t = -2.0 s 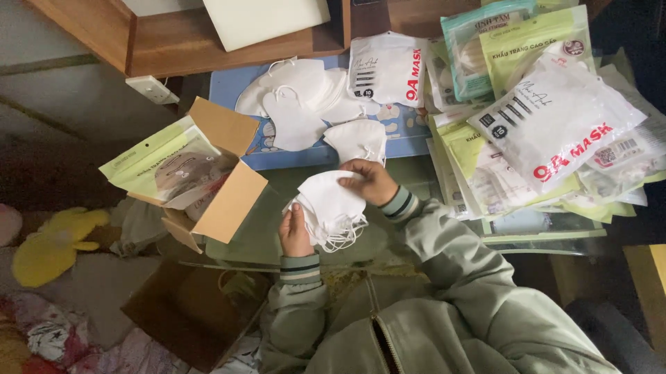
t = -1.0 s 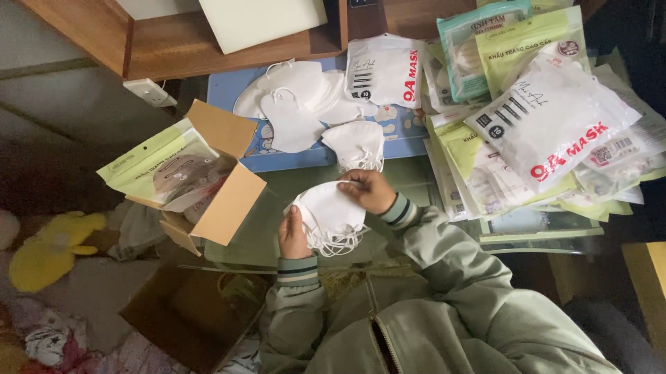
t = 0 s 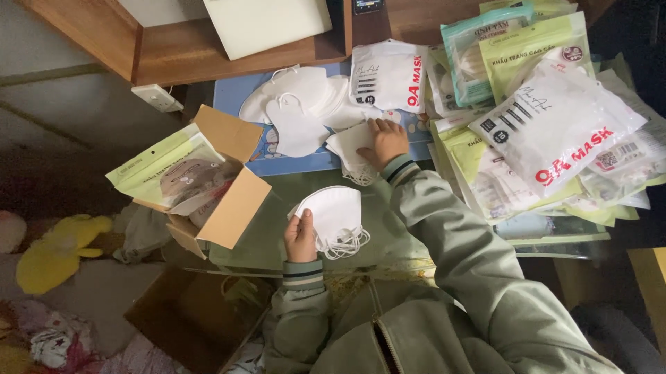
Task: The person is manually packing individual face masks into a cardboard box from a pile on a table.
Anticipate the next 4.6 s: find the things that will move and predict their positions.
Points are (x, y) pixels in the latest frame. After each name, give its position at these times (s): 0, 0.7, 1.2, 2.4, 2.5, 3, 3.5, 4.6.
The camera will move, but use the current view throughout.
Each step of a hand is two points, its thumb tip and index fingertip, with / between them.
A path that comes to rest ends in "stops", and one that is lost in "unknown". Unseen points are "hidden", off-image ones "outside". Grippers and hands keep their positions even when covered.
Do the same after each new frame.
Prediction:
stack of white face masks: (331, 217) (332, 214) (332, 216) (327, 209) (328, 209) (331, 208) (328, 213) (318, 210)
white folded face mask: (352, 148) (352, 148) (352, 148) (352, 148) (352, 148) (349, 148) (332, 189) hidden
left hand: (308, 211)/(306, 207) (309, 214)/(306, 210) (309, 214)/(307, 212) (303, 209)/(298, 201) (304, 210)/(289, 200) (319, 209)/(317, 199) (308, 203)/(312, 197) (295, 209)/(299, 211)
right hand: (360, 150)/(370, 119) (367, 146)/(371, 116) (367, 145)/(368, 129) (359, 149)/(367, 133) (358, 157)/(367, 126) (360, 151)/(362, 129) (346, 188)/(349, 185) (362, 158)/(371, 136)

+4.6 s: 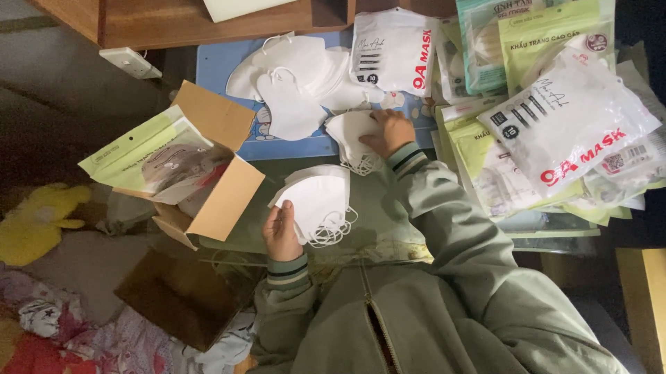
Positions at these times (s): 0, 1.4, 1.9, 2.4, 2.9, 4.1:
stack of white face masks: (315, 202) (308, 211) (234, 246) (309, 214) (310, 208) (332, 207)
small bunch of white face masks: hidden (316, 172) (311, 192) (359, 132) hidden hidden
white folded face mask: hidden hidden hidden hidden (371, 134) (335, 205)
left hand: (291, 201)/(295, 203) (286, 212)/(282, 206) (186, 256)/(200, 233) (282, 207)/(284, 205) (288, 210)/(285, 206) (303, 208)/(301, 204)
right hand: (362, 139)/(373, 115) (332, 190)/(337, 187) (317, 196)/(321, 168) (369, 138)/(377, 105) (389, 122)/(394, 114) (372, 144)/(386, 110)

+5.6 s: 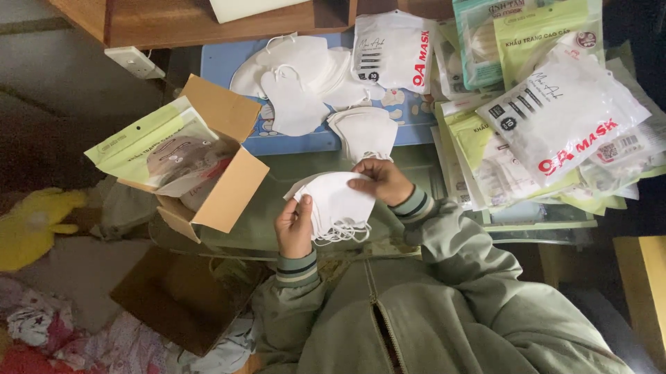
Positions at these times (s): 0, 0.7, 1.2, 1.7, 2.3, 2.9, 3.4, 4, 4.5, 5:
stack of white face masks: (329, 206) (325, 205) (328, 206) (326, 205) (328, 208) (286, 205) (304, 199) (316, 200) stops
white folded face mask: (367, 133) (367, 133) (367, 133) (366, 136) (333, 204) hidden hidden hidden hidden hidden
small bunch of white face masks: hidden hidden hidden hidden hidden (324, 190) (350, 152) (360, 131) stops
left hand: (308, 201)/(307, 197) (313, 194)/(313, 194) (311, 199)/(311, 201) (311, 197)/(312, 190) (312, 194)/(310, 187) (261, 201)/(227, 197) (283, 204)/(278, 194) (295, 199)/(296, 188) (297, 198)/(298, 188) (302, 198)/(303, 189)
right hand: (346, 185)/(349, 179) (340, 175)/(338, 156) (368, 144)/(384, 108) (387, 127)/(391, 122) (338, 189)/(339, 186) (323, 203)/(321, 176) (359, 149)/(361, 124) (379, 133)/(384, 103) (381, 124)/(385, 116) (379, 124)/(378, 113)

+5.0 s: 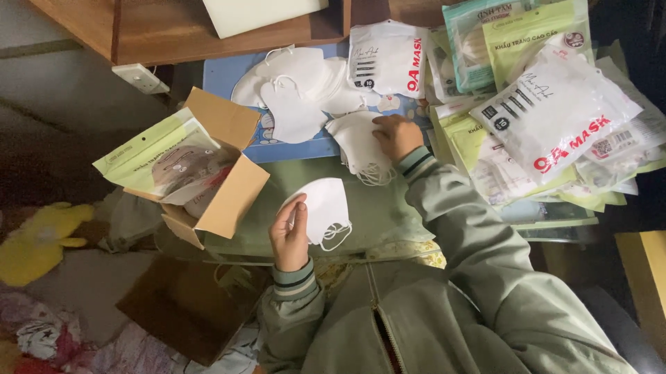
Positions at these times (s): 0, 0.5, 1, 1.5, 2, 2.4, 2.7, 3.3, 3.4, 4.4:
stack of white face masks: (319, 209) (320, 209) (321, 209) (320, 210) (323, 210) (320, 212) (331, 215) (328, 211) (326, 210) (331, 218)
white folded face mask: hidden hidden hidden hidden (360, 136) (353, 182) (336, 211) hidden hidden hidden
white folded face mask: hidden hidden hidden hidden hidden hidden (370, 139) (360, 140) (360, 146) (337, 212)
right hand: (377, 131)/(375, 121) (376, 137)/(376, 124) (379, 133)/(380, 127) (371, 143)/(374, 126) (369, 142)/(375, 132) (358, 171)/(361, 161) (338, 198)/(342, 187) (372, 145)/(375, 128) (372, 140)/(374, 130) (336, 207)/(338, 194)

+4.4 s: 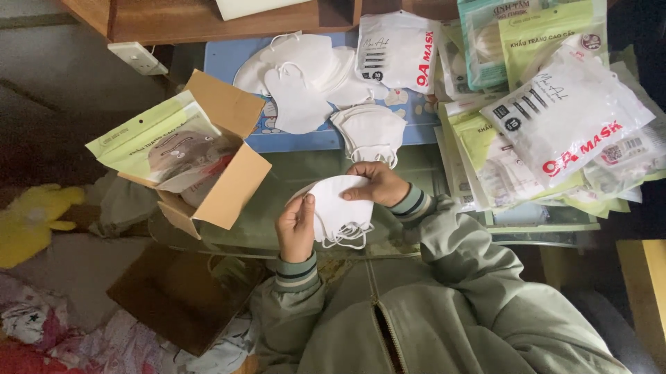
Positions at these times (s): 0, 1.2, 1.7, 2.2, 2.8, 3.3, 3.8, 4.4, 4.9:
stack of white face masks: (332, 210) (324, 203) (324, 211) (327, 204) (330, 203) (320, 204) (331, 208) (335, 206) (328, 202)
white folded face mask: (373, 130) (367, 141) (345, 194) (329, 199) hidden hidden hidden hidden hidden
white folded face mask: hidden hidden (368, 128) (368, 128) (368, 128) (368, 169) (340, 202) (338, 201) hidden
left hand: (310, 191)/(312, 185) (302, 192)/(303, 187) (303, 195)/(305, 190) (304, 195)/(306, 188) (304, 193)/(304, 190) (300, 195)/(300, 191) (309, 191)/(308, 187) (308, 191)/(309, 186) (305, 191)/(303, 187)
right hand: (338, 199)/(341, 186) (380, 127)/(381, 120) (349, 176)/(351, 170) (354, 153)/(353, 150) (371, 138)/(380, 112) (376, 149)/(378, 149) (342, 185)/(343, 178) (370, 131)/(384, 101) (378, 123)/(383, 110)

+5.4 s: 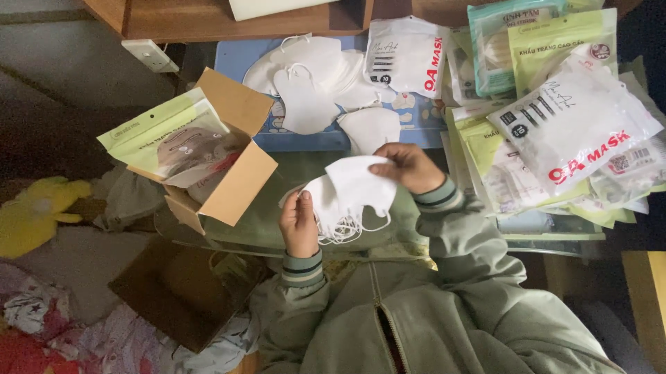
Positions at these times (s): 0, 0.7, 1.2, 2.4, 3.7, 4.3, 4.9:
white folded face mask: (362, 184) (342, 204) hidden hidden hidden hidden hidden
white folded face mask: (370, 129) (370, 129) (364, 132) (329, 198) hidden hidden hidden
white folded face mask: hidden hidden hidden (365, 132) (363, 145) (334, 197) hidden
right hand: (368, 171)/(368, 165) (348, 207)/(343, 171) (373, 128)/(378, 116) (371, 139)/(378, 99) (369, 144)/(377, 137) (355, 159)/(353, 157) (368, 137)/(379, 101)

